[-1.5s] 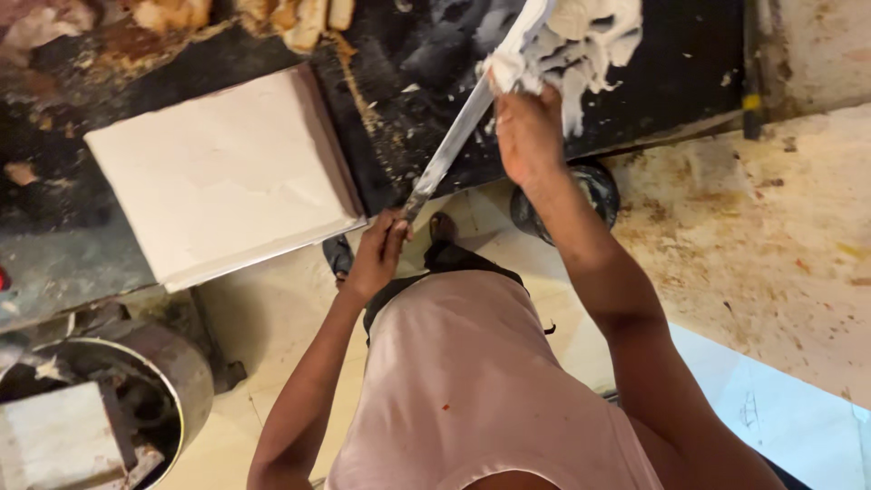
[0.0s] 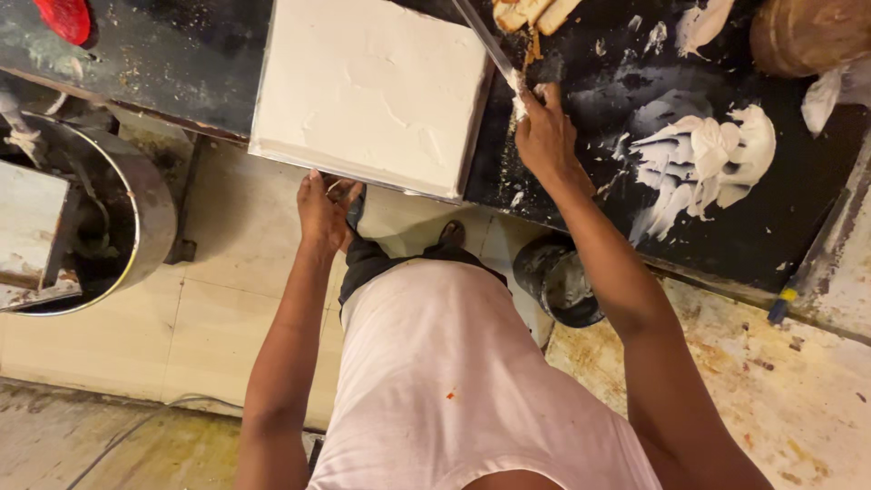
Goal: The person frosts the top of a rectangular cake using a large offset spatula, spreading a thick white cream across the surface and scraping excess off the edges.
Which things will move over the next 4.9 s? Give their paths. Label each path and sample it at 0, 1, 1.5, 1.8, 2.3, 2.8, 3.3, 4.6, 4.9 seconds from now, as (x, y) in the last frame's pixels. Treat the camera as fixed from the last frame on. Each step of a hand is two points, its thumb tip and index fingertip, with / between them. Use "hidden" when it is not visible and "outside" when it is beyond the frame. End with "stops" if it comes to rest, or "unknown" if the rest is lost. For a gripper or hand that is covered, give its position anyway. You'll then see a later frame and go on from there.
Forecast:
long metal icing spatula with wooden handle: (517, 84) (438, 168) (623, 144) (667, 184) (606, 145) (528, 121) (440, 72) (409, 100) (400, 156)
rectangular white frosted cake on a board: (370, 93) (378, 78) (457, 100) (457, 100) (457, 100) (457, 100) (330, 128) (345, 110) (343, 104)
left hand: (312, 172)/(327, 171) (317, 162)/(331, 163) (543, 222)/(547, 217) (548, 234)/(552, 227) (501, 225)/(503, 224) (418, 220)/(418, 217) (329, 199)/(334, 186) stops
right hand: (525, 118)/(521, 87) (487, 194)/(461, 176) (590, 177)/(591, 169) (706, 182)/(723, 172) (707, 199)/(748, 180) (529, 153)/(526, 124) (467, 108)/(443, 71) (471, 117)/(435, 101) (464, 171)/(427, 157)

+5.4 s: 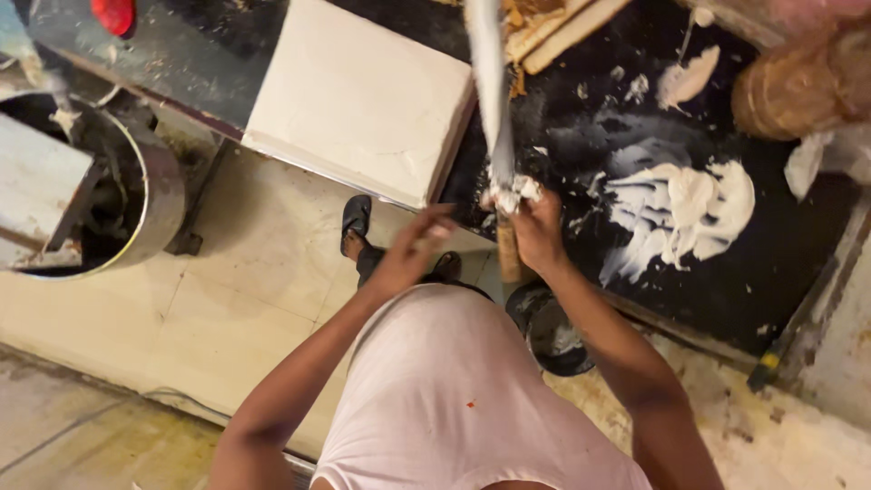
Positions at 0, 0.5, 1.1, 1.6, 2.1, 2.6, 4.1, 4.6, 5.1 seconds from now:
long metal icing spatula with wooden handle: (499, 136) (631, 204) (611, 166) (557, 138) (511, 116) (504, 112) hidden hidden hidden
rectangular white frosted cake on a board: (361, 103) (361, 103) (361, 103) (361, 103) (399, 102) (415, 106) (307, 76) stops
left hand: (430, 227)/(437, 212) (499, 254)/(505, 246) (494, 247)/(501, 240) (380, 199)/(392, 198) (269, 132)/(277, 143) outside/(312, 8) (231, 148)/(261, 158) (233, 153)/(266, 160) (233, 156)/(266, 162)
right hand: (498, 199)/(492, 189) (658, 204)/(670, 197) (704, 238)/(724, 227) (546, 163)/(541, 153) (496, 135)/(509, 120) (488, 136)/(506, 114) (302, 11)/outside unknown

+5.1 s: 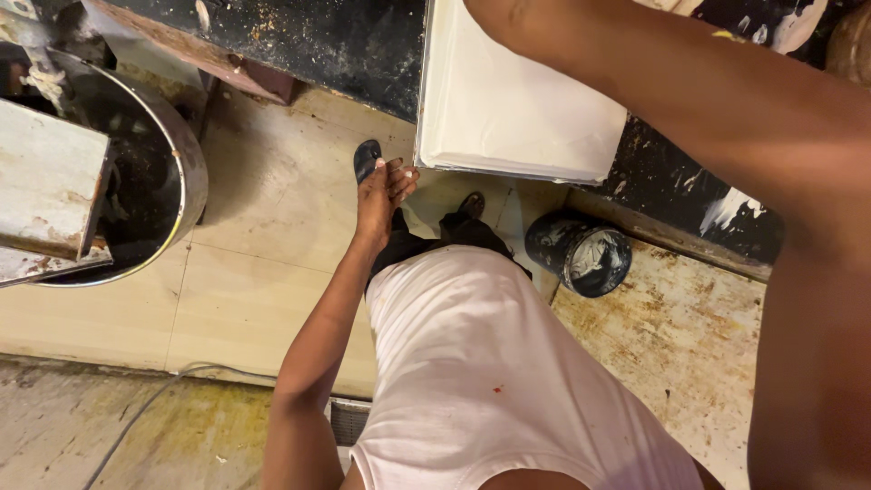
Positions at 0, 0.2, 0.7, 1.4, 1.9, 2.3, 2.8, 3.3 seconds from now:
long metal icing spatula with wooden handle: hidden hidden (614, 16) (522, 71) (557, 148) (688, 163) (810, 161) (789, 248)
rectangular white frosted cake on a board: (524, 88) (524, 88) (524, 88) (524, 88) (524, 88) (524, 88) (524, 88) (544, 79)
left hand: (377, 161)/(401, 162) (376, 163)/(399, 165) (375, 167)/(398, 168) (367, 210)/(392, 195) (384, 302)/(399, 276) (386, 293)/(403, 268) (413, 238)/(429, 219) (448, 165)/(470, 158)
right hand: (529, 14)/(527, 13) (516, 16)/(518, 19) (506, 69)/(517, 73) (458, 179)/(472, 171) (523, 221)/(531, 205) (609, 238)/(621, 225) (702, 230)/(701, 217) (783, 261)/(783, 233)

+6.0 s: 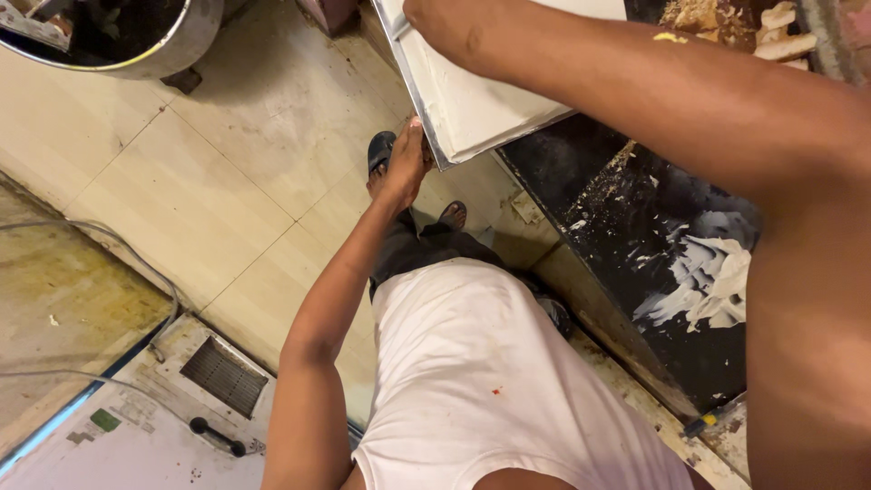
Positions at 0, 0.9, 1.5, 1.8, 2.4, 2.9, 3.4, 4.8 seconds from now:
long metal icing spatula with wooden handle: hidden (538, 52) (689, 281) (667, 379) (743, 282) (718, 212) (673, 135) hidden
rectangular white frosted cake on a board: (497, 54) (487, 56) (533, 57) (592, 66) (522, 51) (478, 87) (524, 69) (542, 62)
left hand: (415, 120)/(425, 108) (392, 107)/(412, 108) (421, 102)/(436, 102) (441, 83)/(465, 78) (396, 69)/(421, 61) (417, 141)/(436, 140) (411, 104)/(428, 115) (429, 118)/(448, 124)

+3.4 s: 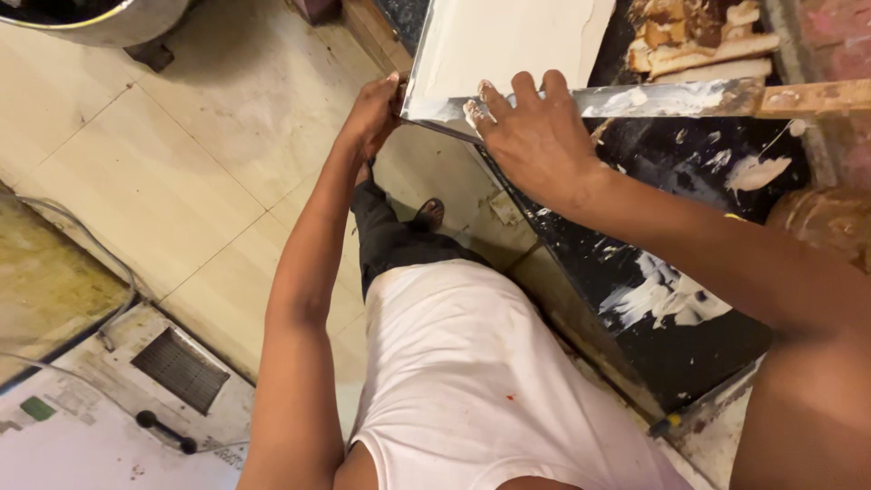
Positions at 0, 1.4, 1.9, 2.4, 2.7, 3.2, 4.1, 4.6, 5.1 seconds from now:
long metal icing spatula with wooden handle: (653, 99) hidden hidden (749, 106) (748, 151) (756, 164) (606, 384) (728, 350) (736, 213)
rectangular white frosted cake on a board: (510, 41) (530, 39) outside (540, 12) (531, 4) stops
left hand: (396, 74)/(413, 87) (412, 89)/(433, 97) (396, 27)/(406, 26) outside outside (423, 52)/(415, 54) (674, 283)/(722, 281) (625, 306)/(674, 285) (618, 230)/(616, 242)
right hand: (505, 137)/(493, 118) outside unknown

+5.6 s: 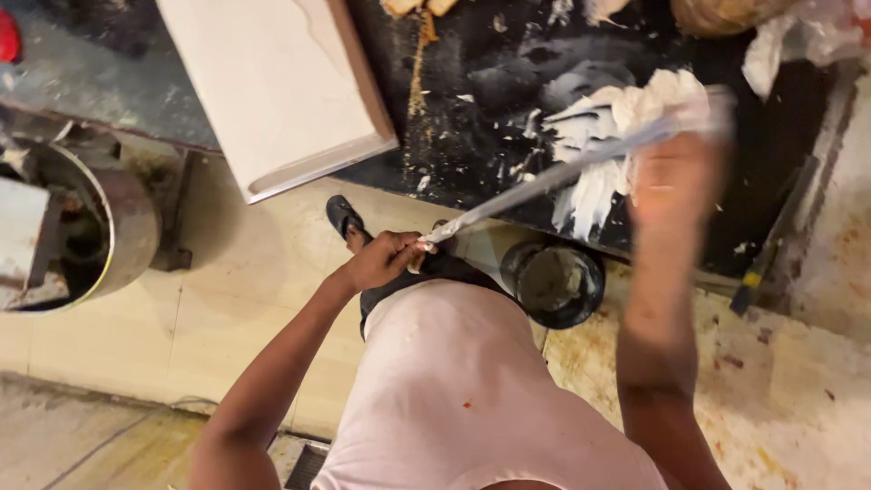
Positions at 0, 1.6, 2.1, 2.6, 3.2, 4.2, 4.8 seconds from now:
long metal icing spatula with wooden handle: (538, 185) hidden hidden (124, 170) (209, 120) (498, 166) (595, 361)
rectangular white frosted cake on a board: (272, 71) (265, 129) (285, 125) (287, 119) (274, 126) (265, 114) (262, 95)
left hand: (416, 245)/(426, 252) (228, 208)/(252, 210) (279, 225)/(297, 214) (282, 225)/(300, 219) (269, 234)/(285, 223) (253, 215)/(269, 204) (202, 196)/(219, 177)

